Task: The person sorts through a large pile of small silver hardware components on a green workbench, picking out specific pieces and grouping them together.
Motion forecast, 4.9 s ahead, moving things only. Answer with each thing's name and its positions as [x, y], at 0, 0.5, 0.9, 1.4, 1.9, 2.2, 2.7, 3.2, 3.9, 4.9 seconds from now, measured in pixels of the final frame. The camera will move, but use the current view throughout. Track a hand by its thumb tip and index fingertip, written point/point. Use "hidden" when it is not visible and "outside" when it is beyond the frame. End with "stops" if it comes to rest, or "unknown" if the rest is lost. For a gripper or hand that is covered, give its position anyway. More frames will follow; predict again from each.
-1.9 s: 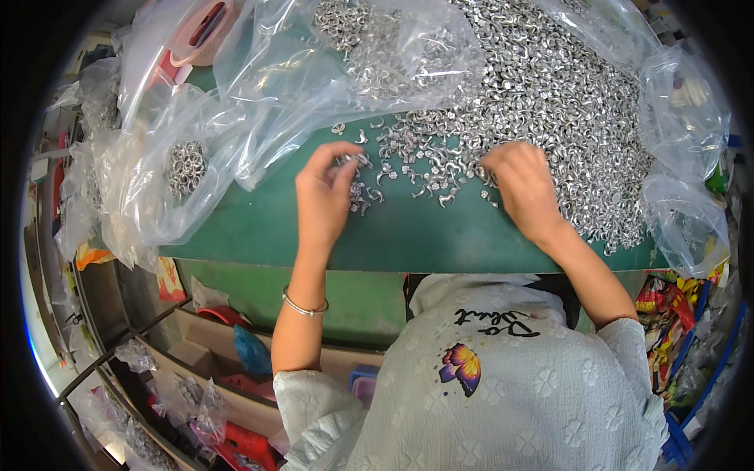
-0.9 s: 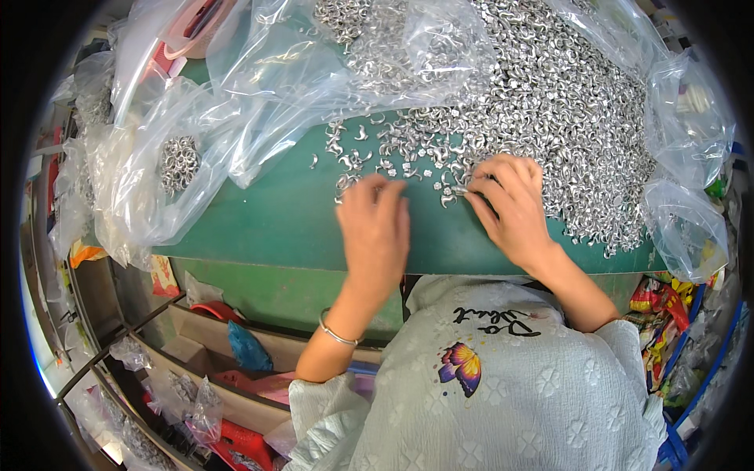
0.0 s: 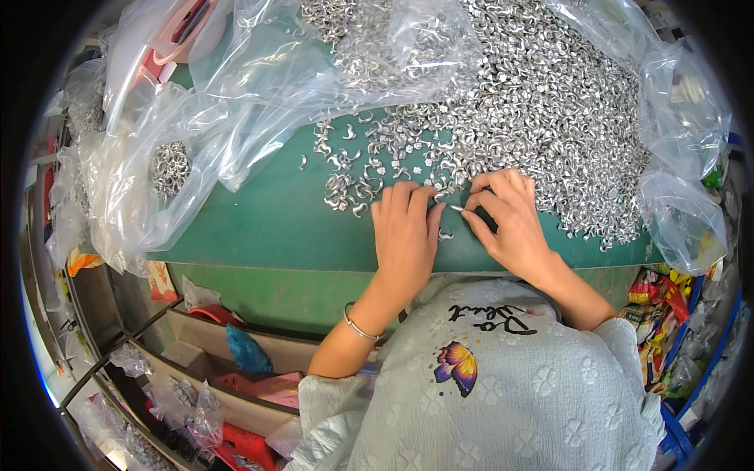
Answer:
left hand: [434, 208]/[432, 190] [439, 225]/[445, 206] [430, 214]/[445, 194] [405, 189]/[409, 168] [402, 184]/[401, 164] [426, 196]/[428, 178] [414, 185]/[417, 174] [422, 187]/[424, 169] [427, 229]/[435, 210] [366, 177]/[362, 162]
right hand: [468, 216]/[473, 208] [479, 194]/[484, 183] [481, 202]/[485, 187] [467, 236]/[459, 220] [481, 193]/[478, 179] [475, 184]/[472, 169] [508, 202]/[510, 193] [482, 201]/[489, 188] [529, 205]/[527, 194] [421, 163]/[422, 157]

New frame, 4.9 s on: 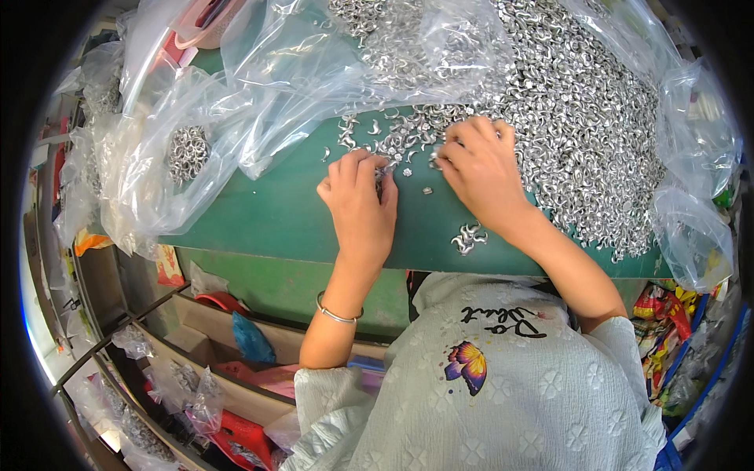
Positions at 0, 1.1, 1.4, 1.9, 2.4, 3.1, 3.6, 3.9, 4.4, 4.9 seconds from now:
left hand: [389, 173]/[385, 158] [382, 187]/[380, 165] [375, 197]/[367, 176] [361, 193]/[353, 172] [339, 187]/[330, 168] [337, 171]/[332, 163] [344, 182]/[343, 165] [334, 174]/[330, 153] [384, 210]/[380, 194] [337, 180]/[324, 170]
right hand: [444, 162]/[446, 157] [459, 159]/[459, 155] [458, 170]/[458, 162] [406, 186]/[393, 167] [389, 140]/[380, 126] [377, 161]/[368, 156] [420, 178]/[416, 171] [414, 194]/[407, 179] [357, 170]/[353, 155] [409, 194]/[412, 182]

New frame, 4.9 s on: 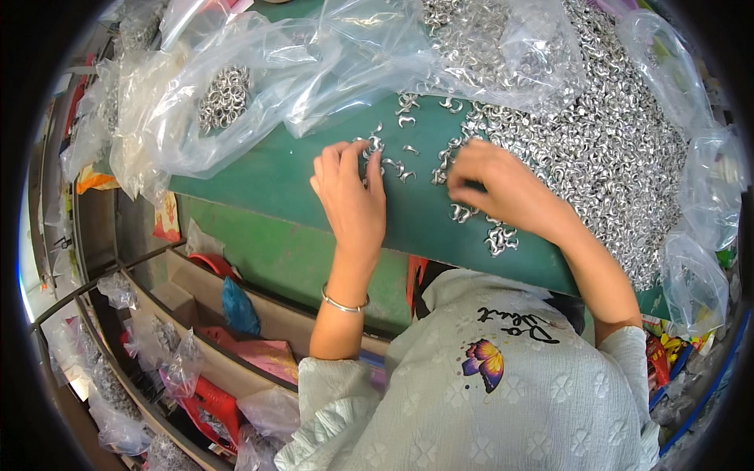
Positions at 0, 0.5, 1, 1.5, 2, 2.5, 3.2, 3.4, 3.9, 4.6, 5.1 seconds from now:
left hand: [380, 158]/[370, 145] [383, 153]/[373, 145] [451, 218]/[452, 208] [376, 186]/[363, 166] [367, 169]/[361, 161] [427, 212]/[429, 186] [415, 159]/[418, 136] [444, 157]/[451, 130] [441, 151]/[454, 123] [421, 143]/[434, 109] [488, 169]/[505, 132]
right hand: [451, 187]/[457, 176] [459, 175]/[465, 162] [482, 206]/[479, 194] [467, 179]/[458, 155] [438, 132]/[431, 111] [478, 159]/[461, 144] [479, 140]/[475, 115] [485, 163]/[466, 126] [471, 170]/[469, 132] [467, 139]/[462, 106] [489, 187]/[504, 146]

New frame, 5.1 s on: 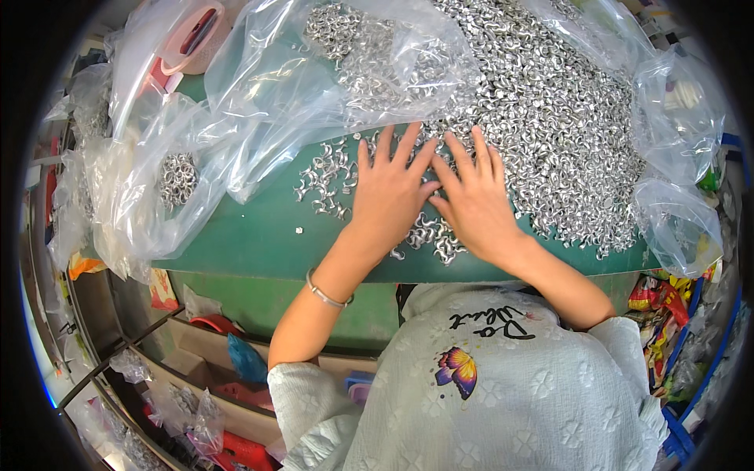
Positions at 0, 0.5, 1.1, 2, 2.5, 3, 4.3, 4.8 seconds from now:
left hand: [426, 180]/[432, 140] [402, 184]/[404, 149] [370, 185]/[374, 158] [350, 182]/[348, 164] [370, 181]/[359, 160] [402, 226]/[402, 203] [357, 193]/[351, 173] [337, 179]/[334, 170]
right hand: [431, 198]/[434, 154] [417, 190]/[429, 140] [412, 184]/[415, 143] [394, 156]/[387, 141] [426, 206]/[421, 197] [397, 161]/[396, 151] [418, 176]/[418, 170] [403, 158]/[399, 151]

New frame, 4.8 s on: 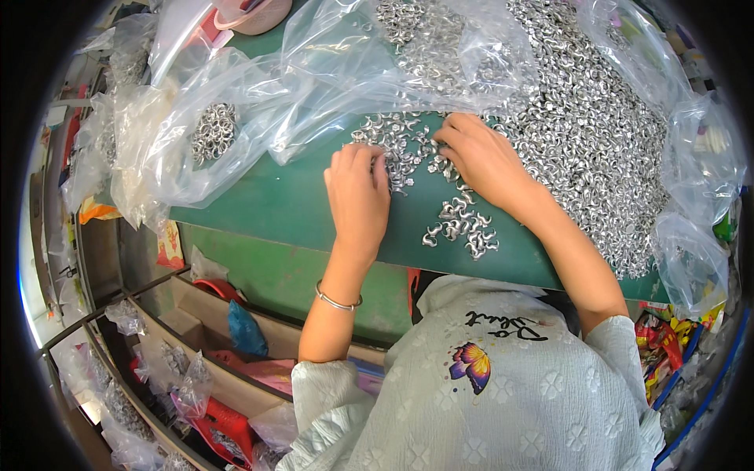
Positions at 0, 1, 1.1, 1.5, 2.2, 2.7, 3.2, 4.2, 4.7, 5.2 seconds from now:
bunch of small curved silver hardware pieces: [463, 225] [463, 225] [463, 225] [463, 225] [463, 225] [464, 235] [442, 243] [530, 306] hidden hidden
left hand: [379, 160]/[377, 151] [444, 236]/[457, 214] [445, 232]/[455, 210] [438, 218]/[456, 197] [473, 234]/[483, 213] [427, 282]/[451, 296] [440, 236]/[492, 262] [514, 272]/[525, 276] [684, 270]/[683, 260] [536, 233]/[553, 190]
right hand: [447, 151]/[444, 143] [477, 205]/[474, 194] [481, 211]/[477, 198] [489, 211]/[485, 203] [521, 193]/[522, 182] [479, 237]/[456, 210] [448, 278]/[422, 250] [591, 279]/[604, 263] [603, 279]/[607, 269] [546, 242]/[585, 203]

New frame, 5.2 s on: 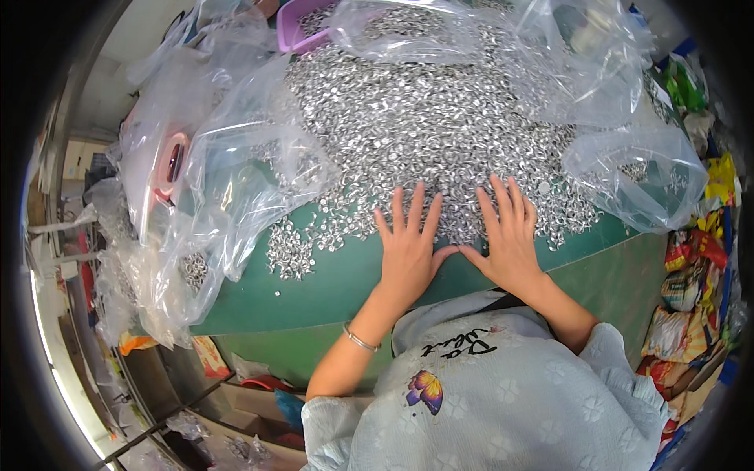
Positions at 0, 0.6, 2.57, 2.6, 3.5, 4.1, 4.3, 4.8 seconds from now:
left hand: [450, 245]/[440, 202] [397, 244]/[400, 220] [360, 271]/[351, 255] [364, 271]/[353, 254] [407, 280]/[403, 261] [407, 289]/[402, 275] [350, 266]/[335, 250] [321, 264]/[319, 245]
right hand: [464, 248]/[476, 195] [429, 257]/[422, 211] [383, 243]/[383, 238] [380, 237]/[381, 231] [369, 230]/[359, 224] [355, 228]/[344, 216] [346, 236]/[326, 222] [345, 221]/[331, 212]

